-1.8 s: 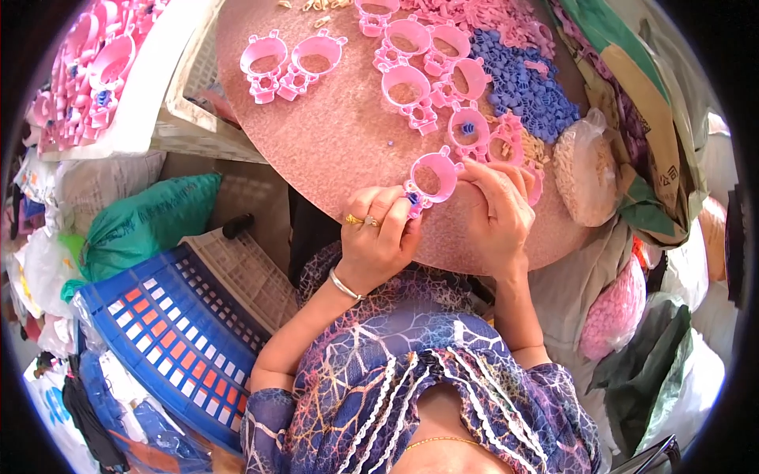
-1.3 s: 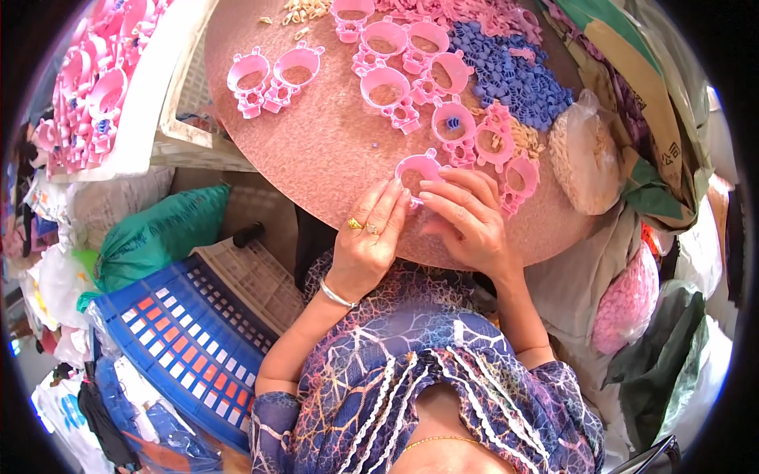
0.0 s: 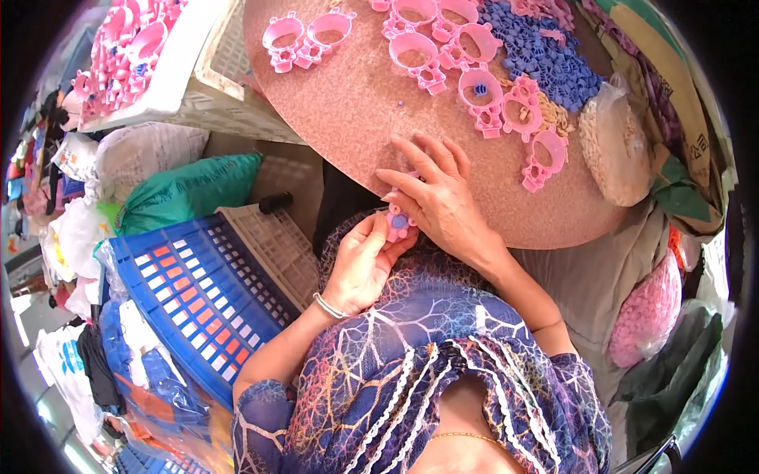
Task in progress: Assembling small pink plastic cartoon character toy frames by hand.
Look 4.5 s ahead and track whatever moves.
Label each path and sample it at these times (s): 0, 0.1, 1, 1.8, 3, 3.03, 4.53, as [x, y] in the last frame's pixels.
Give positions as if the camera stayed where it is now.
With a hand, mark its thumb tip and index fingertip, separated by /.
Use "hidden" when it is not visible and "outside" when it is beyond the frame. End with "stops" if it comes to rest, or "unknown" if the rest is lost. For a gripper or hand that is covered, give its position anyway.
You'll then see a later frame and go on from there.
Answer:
pink cartoon toy frame: [401, 209] [403, 206] [403, 199] [397, 176] [418, 165] [418, 164] [420, 156]
small pink plastic arm piece: hidden hidden hidden hidden [528, 72] [523, 86] [431, 168]
left hand: [378, 214]/[395, 222] [378, 214]/[396, 216] [383, 202]/[389, 223] [402, 199]/[389, 183] [408, 197]/[394, 167] [410, 194]/[396, 164] [416, 192]/[408, 158]
right hand: [392, 198]/[388, 173] [396, 195]/[387, 171] [395, 186]/[384, 157] [387, 167]/[383, 133] [523, 76]/[520, 65] [517, 90]/[513, 77] [425, 175]/[428, 144]

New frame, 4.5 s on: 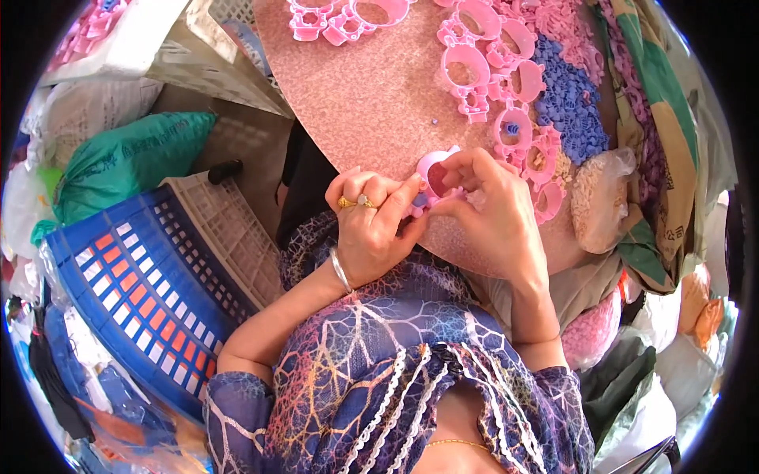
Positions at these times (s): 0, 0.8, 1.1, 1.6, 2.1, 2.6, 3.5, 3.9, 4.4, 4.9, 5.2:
pink cartoon toy frame: [434, 180] [432, 177] [433, 176] [432, 180] [435, 179] [436, 181] [432, 190] [434, 178] [420, 148] hidden hidden
small pink plastic arm piece: hidden hidden [552, 36] [533, 117] [468, 175] [443, 173] [429, 165] [424, 162] hidden hidden hidden
left hand: [415, 212]/[422, 180] [411, 204]/[415, 175] [412, 203]/[420, 174] [410, 205]/[417, 178] [410, 203]/[420, 178] [416, 203]/[419, 176] [417, 206]/[420, 180] [416, 203]/[416, 179] [354, 133]/[354, 156] unknown
right hand: [437, 204]/[449, 172] [551, 25]/[554, 10] [563, 47]/[562, 37] [534, 130]/[532, 114] [464, 179]/[469, 157] [456, 171]/[451, 164] [424, 178]/[445, 167] [449, 161]/[447, 131] [499, 134]/[504, 129] [487, 134]/[492, 131] [477, 133]/[482, 129]

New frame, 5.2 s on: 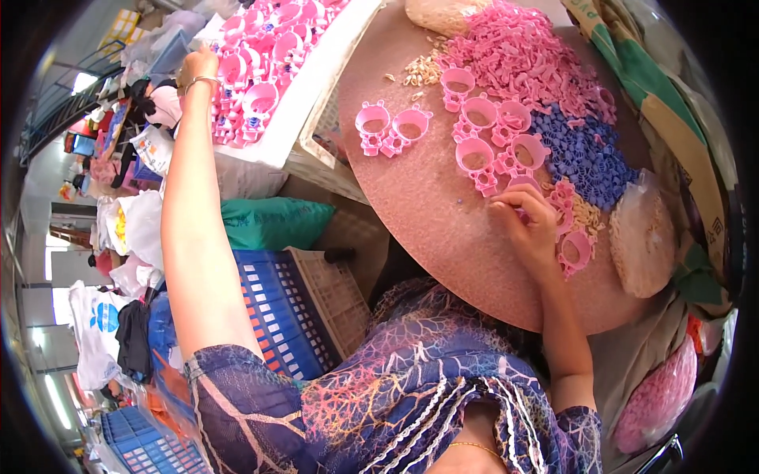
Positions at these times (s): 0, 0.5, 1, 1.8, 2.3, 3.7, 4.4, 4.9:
pink cartoon toy frame: [477, 162] [477, 162] [474, 160] [468, 216] [478, 219] [477, 221] [466, 230] [460, 229]
small blue plastic gear: [523, 193] [523, 193] [523, 193] [522, 195] [478, 243] [469, 241] [457, 250] hidden
left hand: [204, 40]/[197, 59] [352, 143]/[338, 136] [490, 206]/[471, 171] [457, 256]/[443, 228] [469, 261]/[461, 238] [469, 267]/[452, 250] [460, 272]/[459, 251] [453, 265]/[453, 246]
right hand: [496, 204]/[497, 199] [475, 225]/[482, 217] [537, 200]/[545, 191] [532, 203]/[520, 190] [478, 254]/[480, 236] [468, 245]/[504, 184] [474, 251]/[484, 211] [582, 220]/[582, 212]

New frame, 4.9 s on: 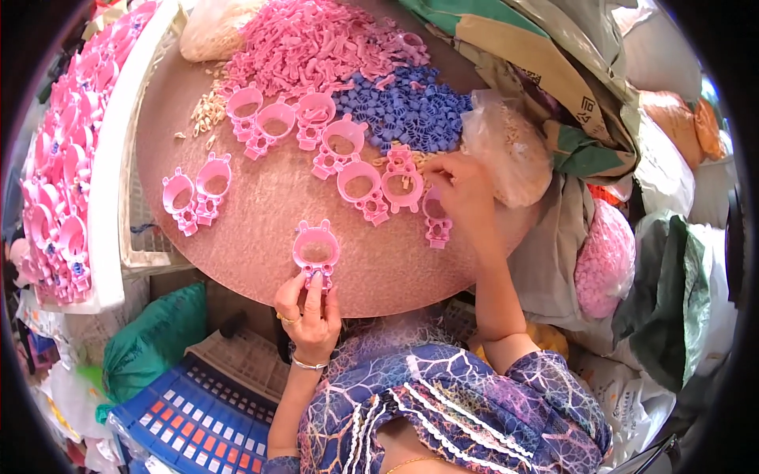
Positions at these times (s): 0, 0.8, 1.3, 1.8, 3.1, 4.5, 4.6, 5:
pink cartoon toy frame: [315, 254] [319, 254] [324, 242] [325, 242] [322, 244] [327, 244] stops
left hand: [330, 287]/[319, 272] [333, 286]/[317, 272] [334, 280]/[303, 269] [334, 281]/[308, 273] [333, 281]/[324, 283] [338, 276]/[324, 281] stops
right hand: [433, 173]/[430, 165] [404, 192]/[397, 185] [332, 266]/[335, 257] [351, 257]/[343, 251] [338, 260]/[314, 247] [295, 198]/[296, 164] [265, 159]/[254, 145] [221, 133]/[221, 131]

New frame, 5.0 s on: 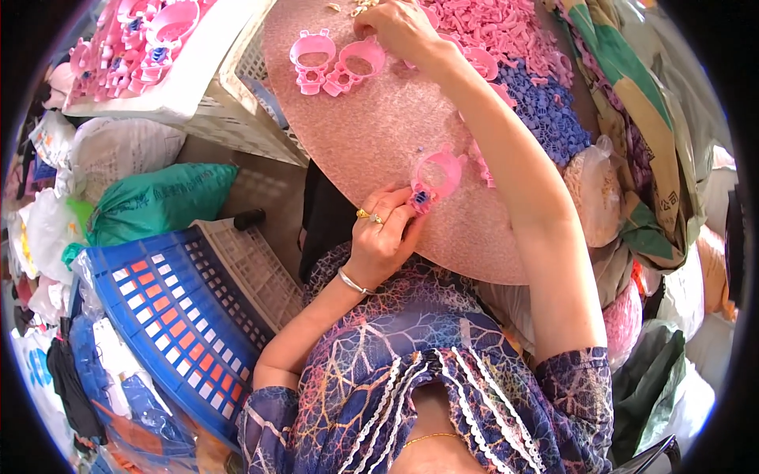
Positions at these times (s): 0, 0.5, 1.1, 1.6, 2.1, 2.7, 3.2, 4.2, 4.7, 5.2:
pink cartoon toy frame: [434, 179] [430, 177] [432, 179] [432, 180] [432, 180] [431, 180] [432, 183] [428, 201] [410, 234] [408, 235]
small blue plastic gear: [421, 197] [417, 196] [417, 200] [417, 202] [418, 203] [419, 201] [418, 206] [406, 238] [399, 255] [403, 251]
tiny beige plastic pin: [357, 32] [422, 166] [419, 188] hidden hidden hidden hidden hidden hidden hidden
left hand: [420, 213]/[414, 209] [422, 213]/[410, 205] [417, 216]/[410, 206] [418, 219]/[409, 208] [423, 219]/[412, 208] [425, 219]/[411, 208] [422, 220]/[411, 211] [410, 234]/[422, 209] [379, 244]/[395, 244] [378, 239]/[393, 253]
right hand: [366, 31]/[365, 30] [435, 171]/[430, 161] [428, 193]/[429, 188] [426, 190]/[429, 182] [434, 198]/[417, 178] [438, 203]/[422, 180] [426, 204]/[415, 175] [460, 215]/[448, 198] [418, 215]/[407, 200] [404, 215]/[404, 209]

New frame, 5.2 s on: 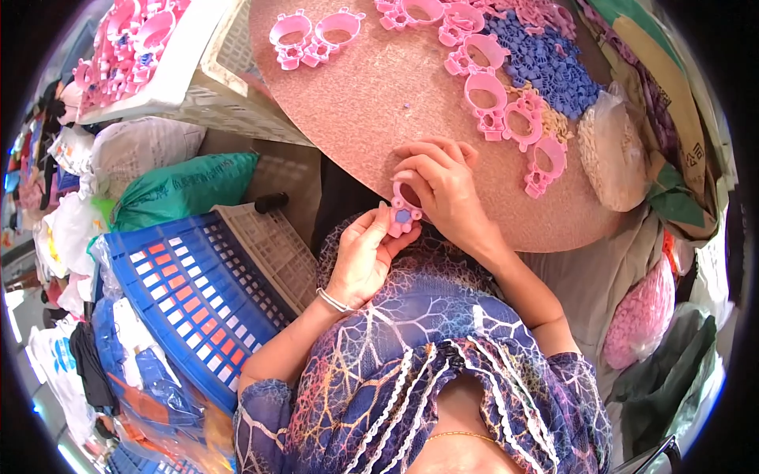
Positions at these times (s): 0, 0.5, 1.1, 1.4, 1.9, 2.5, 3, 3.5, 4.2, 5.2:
pink cartoon toy frame: [408, 199] [410, 188] [404, 150] [410, 150] [419, 144] stops
small blue plastic gear: [403, 216] [406, 202] [395, 165] [397, 167] [407, 163] stops
small pink plastic arm piece: hidden hidden hidden [532, 37] [494, 81] [439, 175] [430, 175] [429, 161] [432, 160] [434, 157]
left hand: [378, 205]/[394, 219] [415, 223]/[406, 208] [397, 177]/[388, 162] [399, 178]/[391, 164] [406, 174]/[397, 159] [409, 180]/[402, 164] [416, 180]/[406, 159] [417, 182]/[408, 159] [407, 178]/[403, 160] [410, 177]/[406, 159]
right hand: [402, 177]/[401, 171] [402, 169]/[409, 159] [423, 116]/[424, 100] [545, 50]/[540, 39] [501, 97]/[490, 89] [442, 187]/[441, 171] [437, 180]/[430, 169] [433, 170]/[427, 152] [505, 29]/[500, 18] [520, 36]/[515, 39]

